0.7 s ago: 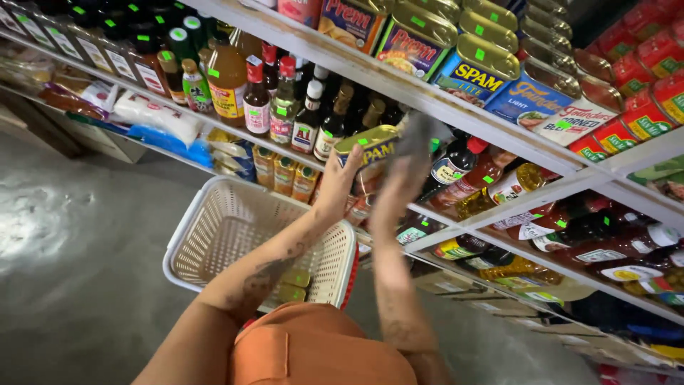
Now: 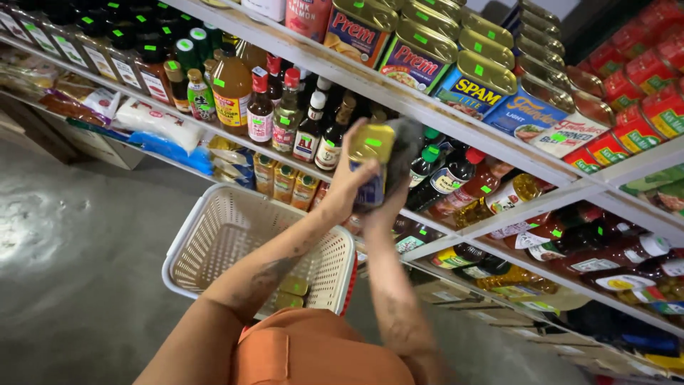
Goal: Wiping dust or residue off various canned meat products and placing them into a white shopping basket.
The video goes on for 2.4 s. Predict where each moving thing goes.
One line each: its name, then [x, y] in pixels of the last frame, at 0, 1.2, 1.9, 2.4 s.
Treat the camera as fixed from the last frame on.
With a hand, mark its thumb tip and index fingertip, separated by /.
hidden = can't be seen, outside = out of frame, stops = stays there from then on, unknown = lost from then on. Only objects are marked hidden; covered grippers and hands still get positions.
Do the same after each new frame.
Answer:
gray cleaning cloth: [402, 153] [382, 170] [382, 158] [388, 162]
left hand: [370, 163]/[365, 123] [348, 144]/[344, 119] [376, 188]/[372, 157] [361, 141]/[384, 149]
right hand: [403, 170]/[385, 152] [394, 180]/[401, 155] [374, 177]/[400, 150] [373, 184]/[400, 153]

